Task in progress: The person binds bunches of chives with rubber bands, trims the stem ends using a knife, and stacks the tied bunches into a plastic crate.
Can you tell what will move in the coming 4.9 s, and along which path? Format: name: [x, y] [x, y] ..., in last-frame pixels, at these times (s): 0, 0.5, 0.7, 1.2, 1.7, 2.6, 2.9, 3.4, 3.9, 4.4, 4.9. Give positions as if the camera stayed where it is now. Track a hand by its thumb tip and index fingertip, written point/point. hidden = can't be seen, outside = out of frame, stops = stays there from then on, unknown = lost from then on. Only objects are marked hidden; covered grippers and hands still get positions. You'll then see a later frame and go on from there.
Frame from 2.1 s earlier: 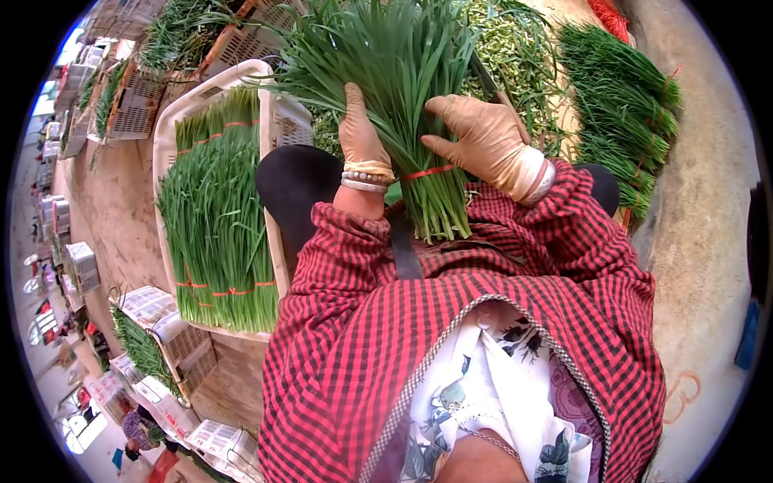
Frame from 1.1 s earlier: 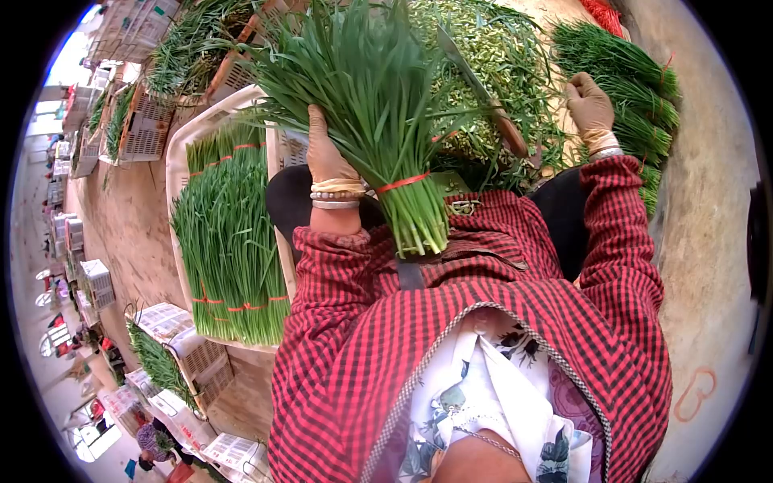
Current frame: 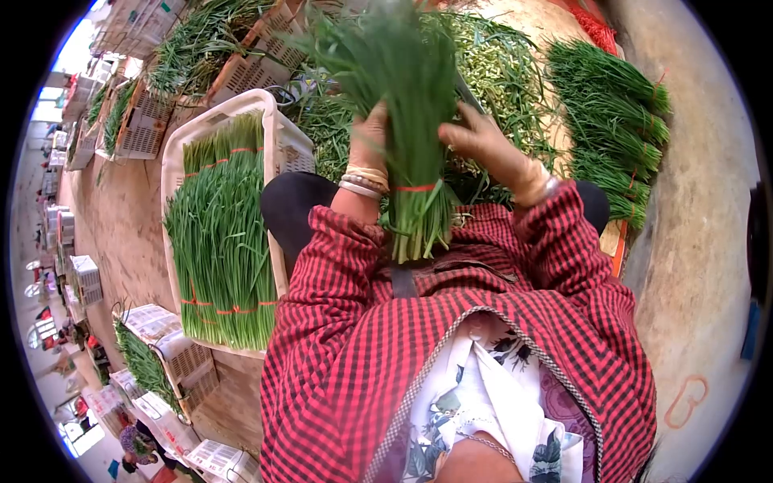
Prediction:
chive bunch tied with red band: [411, 121] [428, 138] [429, 138] [429, 144] [420, 134] [440, 130] [436, 132] [434, 136] [395, 105] [387, 125] [373, 124]
left hand: [390, 95]/[407, 93] [373, 104]/[396, 107] [401, 107]/[409, 100] [394, 123]/[402, 118] [407, 121]/[401, 107] [436, 124]/[424, 106] [432, 125]/[422, 106] [426, 121]/[420, 104] [333, 80]/[366, 73] [377, 138]/[413, 136] [365, 142]/[403, 138]
right hand: [441, 131]/[440, 107] [477, 94]/[475, 88] [452, 96]/[448, 81] [483, 104]/[480, 105] [489, 77]/[495, 62] [430, 64]/[427, 18] [445, 13]/outside [414, 81]/[416, 74] [439, 146]/[432, 134] [421, 171]/[422, 151] [431, 171]/[437, 182]

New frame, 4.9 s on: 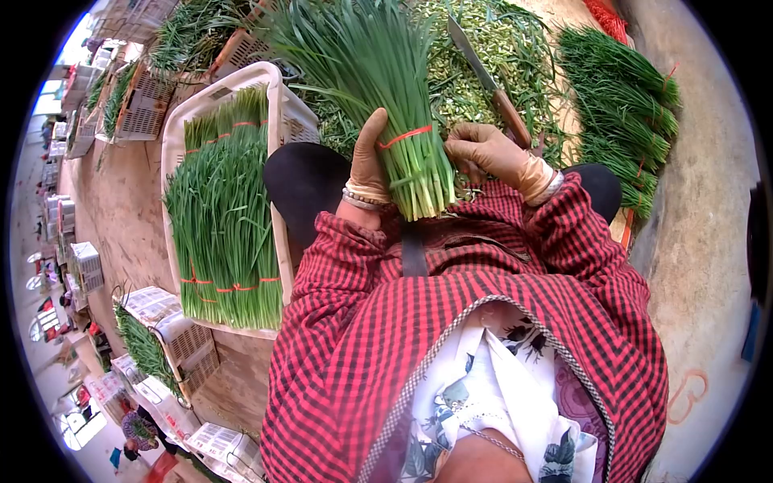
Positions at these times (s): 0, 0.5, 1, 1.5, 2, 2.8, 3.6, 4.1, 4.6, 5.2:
chive bunch tied with red band: [384, 91] [374, 88] [376, 87] [394, 96] [393, 91] [379, 94] [366, 105] [360, 106] [365, 94] [394, 81]
left hand: [376, 108]/[415, 106] [356, 110]/[398, 98] [375, 112]/[407, 102] [400, 121]/[420, 116] [411, 118]/[416, 110] [367, 107]/[415, 109] [391, 117]/[384, 111] [387, 116]/[370, 110] [396, 105]/[372, 98] [358, 84]/[399, 74]
right hand: [443, 141]/[449, 154] [447, 158]/[449, 166] [426, 104]/[416, 81] [401, 88]/[407, 85] [416, 98]/[419, 76] [489, 95]/[470, 101] [468, 169]/[470, 164] [417, 183]/[415, 176] [463, 142]/[470, 106] [449, 128]/[421, 134]

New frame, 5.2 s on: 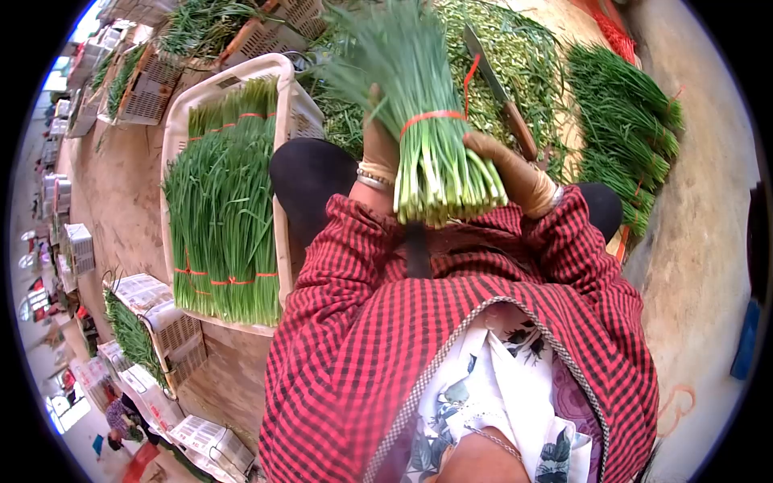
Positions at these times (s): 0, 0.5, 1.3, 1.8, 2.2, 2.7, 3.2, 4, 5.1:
chive bunch tied with red band: [413, 85] [422, 92] [442, 107] [445, 106] [445, 108] [442, 106] [442, 93] [468, 94] [312, 196]
left hand: [375, 84]/[416, 78] [409, 87]/[416, 83] [401, 89]/[431, 86] [399, 86]/[438, 78] [399, 88]/[433, 79] [416, 87]/[423, 83] [433, 83]/[428, 73] [474, 108]/[458, 85] [275, 177]/[294, 175]
right hand: [466, 137]/[435, 140] [416, 77]/[439, 45] [501, 24]/outside [471, 63]/[464, 47] [444, 58]/[438, 35] [501, 4]/outside [439, 12]/[441, 4] [503, 35]/[503, 22] [402, 103]/[391, 93]

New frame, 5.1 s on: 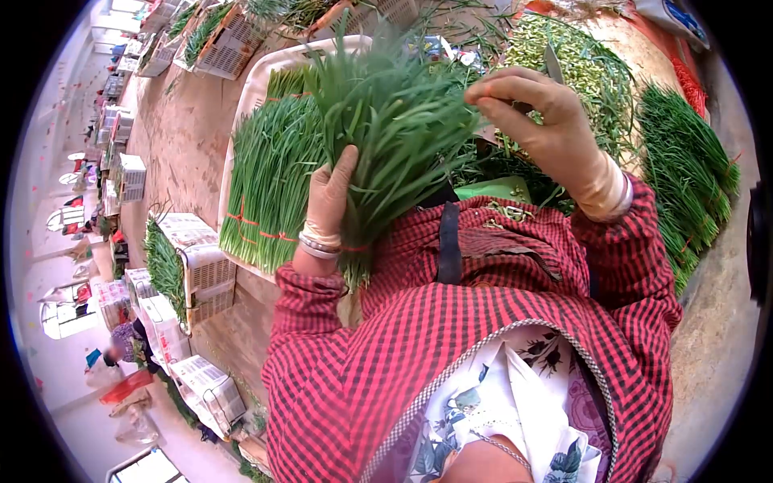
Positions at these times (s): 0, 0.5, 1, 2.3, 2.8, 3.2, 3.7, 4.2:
chive bunch tied with red band: [380, 175] [380, 174] [398, 179] [399, 174] [392, 166] [395, 169] [406, 170] [418, 170]
left hand: [350, 149]/[367, 152] [356, 159]/[370, 158] [378, 158]/[377, 148] [376, 144]/[389, 141] [367, 140]/[382, 137] [362, 141]/[381, 142] [375, 145]/[390, 139] [389, 146]/[401, 144]
right hand: [482, 107]/[474, 96] [425, 135]/[425, 125] [462, 121]/[458, 107] [426, 165]/[429, 139] [432, 175]/[419, 155] [489, 86]/[486, 69] [455, 136]/[457, 127] [461, 93]/[465, 68]

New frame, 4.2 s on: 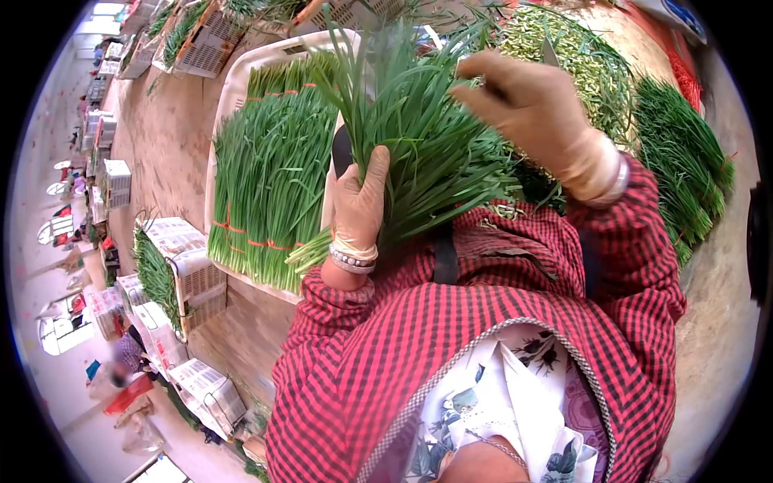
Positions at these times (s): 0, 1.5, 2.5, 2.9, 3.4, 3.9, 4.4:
chive bunch tied with red band: [411, 175] [366, 187] [431, 200] [433, 202] [401, 195] [370, 197] [383, 199]
left hand: [379, 151]/[392, 147] [316, 144]/[335, 145] [431, 278]/[442, 233] [395, 220]/[368, 173] [374, 174]/[371, 164] [332, 173]/[335, 167] [353, 177]/[352, 165]
right hand: [458, 99]/[461, 70] [515, 157]/[496, 134] [488, 174]/[475, 162] [494, 172]/[472, 159] [564, 95]/[557, 76] [457, 212]/[438, 191] [424, 148]/[417, 131]

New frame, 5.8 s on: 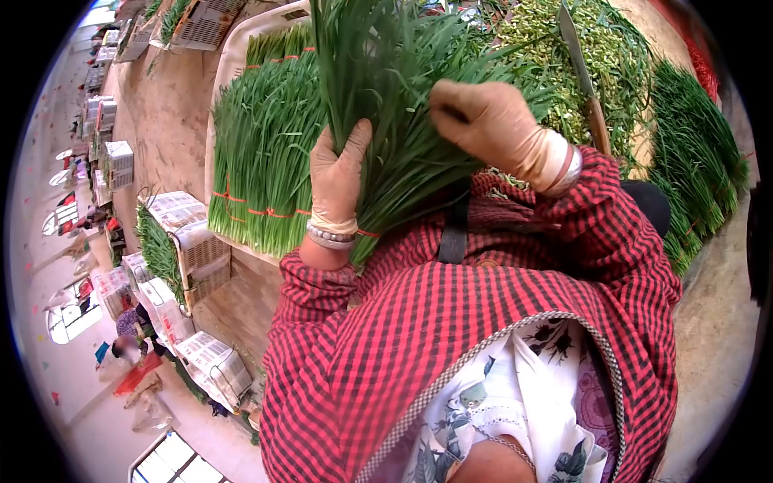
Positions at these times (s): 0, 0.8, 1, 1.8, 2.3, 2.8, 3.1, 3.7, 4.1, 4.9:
chive bunch tied with red band: [393, 157] [386, 157] [382, 154] [384, 151] [370, 147] [376, 155] [383, 161] [371, 149] [373, 150] [379, 155]
left hand: [364, 122]/[366, 110] [358, 114]/[357, 101] [356, 116]/[354, 102] [352, 118]/[349, 103] [327, 126]/[328, 115] [311, 199]/[274, 165] [370, 142]/[343, 112] [320, 118]/[318, 107] [318, 121]/[312, 110] [350, 191]/[309, 143]
right hand: [434, 113]/[438, 107] [408, 143]/[392, 127] [396, 137]/[390, 116] [387, 153]/[389, 136] [427, 145]/[396, 109] [415, 176]/[407, 170] [422, 182]/[408, 171] [470, 182]/[446, 138] [431, 183]/[406, 154] [453, 189]/[423, 138]

